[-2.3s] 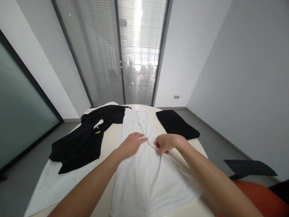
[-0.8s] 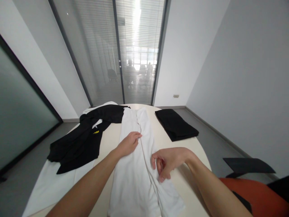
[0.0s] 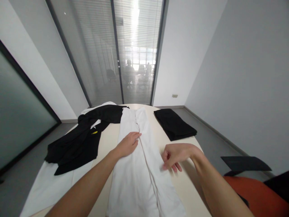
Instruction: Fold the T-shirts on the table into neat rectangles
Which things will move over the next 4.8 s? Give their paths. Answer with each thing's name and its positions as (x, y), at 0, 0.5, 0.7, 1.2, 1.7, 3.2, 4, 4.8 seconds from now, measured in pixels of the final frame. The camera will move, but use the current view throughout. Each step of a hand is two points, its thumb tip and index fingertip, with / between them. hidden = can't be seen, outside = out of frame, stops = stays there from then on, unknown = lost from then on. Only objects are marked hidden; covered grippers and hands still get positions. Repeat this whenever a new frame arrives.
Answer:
white T-shirt: (138, 160) (137, 160) (136, 159) (137, 155) stops
left hand: (137, 140)/(142, 135) (135, 141)/(142, 133) (137, 134)/(141, 129) (139, 123)/(140, 124) (138, 123)/(139, 121) (148, 189)/(153, 190) (144, 214)/(149, 206) (153, 188)/(151, 182)
right hand: (162, 170)/(171, 168) (151, 156)/(142, 156) (151, 156)/(144, 156) (151, 161)/(143, 161) (146, 160)/(139, 157) (158, 159)/(157, 154) (154, 156)/(153, 152) (152, 143)/(151, 141)

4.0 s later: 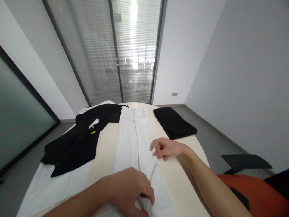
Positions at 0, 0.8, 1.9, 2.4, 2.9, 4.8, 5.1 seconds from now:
white T-shirt: (135, 154) (135, 154) (137, 155) (136, 156) (136, 155) (136, 144) (137, 141)
left hand: outside/(148, 209) (152, 189)/(150, 184) (137, 144)/(138, 142) (138, 147)/(139, 143) (130, 168)/(131, 163) (124, 113)/(126, 110) (125, 109)/(128, 103)
right hand: (153, 156)/(152, 152) (151, 143)/(151, 141) (150, 142)/(153, 143) (149, 143)/(151, 140) (144, 160)/(138, 157) (143, 115)/(141, 113) (145, 112)/(142, 107)

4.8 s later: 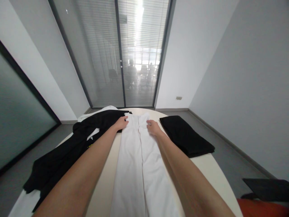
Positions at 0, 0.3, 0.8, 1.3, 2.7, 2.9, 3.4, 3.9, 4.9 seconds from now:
white T-shirt: (140, 160) (141, 157) (141, 157) (140, 165) (138, 166) (138, 164) (137, 167) stops
left hand: (128, 122)/(130, 118) (128, 118)/(133, 110) (130, 124)/(130, 118) (135, 152)/(133, 142) (117, 178)/(116, 177) (119, 177)/(117, 175) (119, 188)/(118, 184) (124, 213)/(125, 209) (121, 209)/(121, 207)
right hand: (148, 125)/(146, 122) (151, 122)/(148, 115) (147, 123)/(145, 121) (138, 146)/(143, 135) outside outside outside outside outside

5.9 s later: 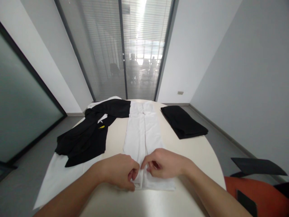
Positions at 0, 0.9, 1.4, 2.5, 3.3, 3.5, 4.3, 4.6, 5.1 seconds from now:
left hand: (131, 189)/(131, 182) (149, 191)/(149, 187) (154, 175)/(153, 173) (148, 182)/(150, 184) (143, 173)/(144, 174) (137, 178)/(143, 180) (140, 188)/(147, 181) (132, 197)/(134, 180) (137, 198)/(141, 183)
right hand: (152, 172)/(142, 171) (152, 149)/(149, 149) (164, 182)/(164, 166) (163, 170)/(159, 169) (152, 150)/(147, 148) (150, 152)/(145, 151) (139, 138)/(142, 141) (138, 131)/(141, 134) (138, 127)/(142, 133)

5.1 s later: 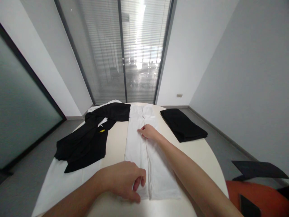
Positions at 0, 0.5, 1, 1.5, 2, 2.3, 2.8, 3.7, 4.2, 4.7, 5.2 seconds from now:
left hand: (137, 205)/(142, 189) (144, 185)/(146, 186) (146, 192)/(148, 185) (134, 197)/(137, 196) (125, 155)/(123, 156) (126, 139)/(128, 139) (128, 138)/(129, 135) (139, 173)/(147, 151) (139, 178)/(146, 151) (139, 175)/(147, 150) (139, 171)/(146, 153)
right hand: (138, 131)/(142, 136) (139, 128)/(141, 130) (141, 130)/(141, 124) (140, 131)/(139, 127) (141, 132)/(141, 128) (132, 153)/(128, 153) (124, 185)/(121, 186) (156, 188)/(152, 184) (158, 192)/(147, 182) (154, 169)/(147, 170) (155, 166)/(149, 169)

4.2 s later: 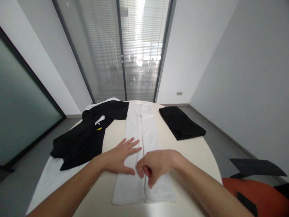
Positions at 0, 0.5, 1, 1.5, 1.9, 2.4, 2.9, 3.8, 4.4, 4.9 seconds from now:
white T-shirt: (142, 142) (142, 142) (141, 143) (141, 142) (141, 142) (141, 142) (141, 143) (142, 148) (142, 150) (142, 152)
left hand: (134, 176)/(142, 149) (134, 173)/(143, 148) (134, 169)/(142, 151) (136, 168)/(139, 164) (138, 167)/(140, 170) (138, 168)/(140, 170) (142, 171)/(142, 174) (137, 172)/(146, 154) (123, 146)/(124, 148) (117, 185)/(121, 180)
right hand: (152, 190)/(141, 180) (149, 167)/(142, 168) (150, 165)/(144, 167) (152, 163)/(144, 164) (152, 165)/(144, 165) (148, 165)/(145, 163) (146, 156)/(140, 138) (144, 159)/(142, 134) (161, 142)/(158, 142) (175, 199)/(169, 193)

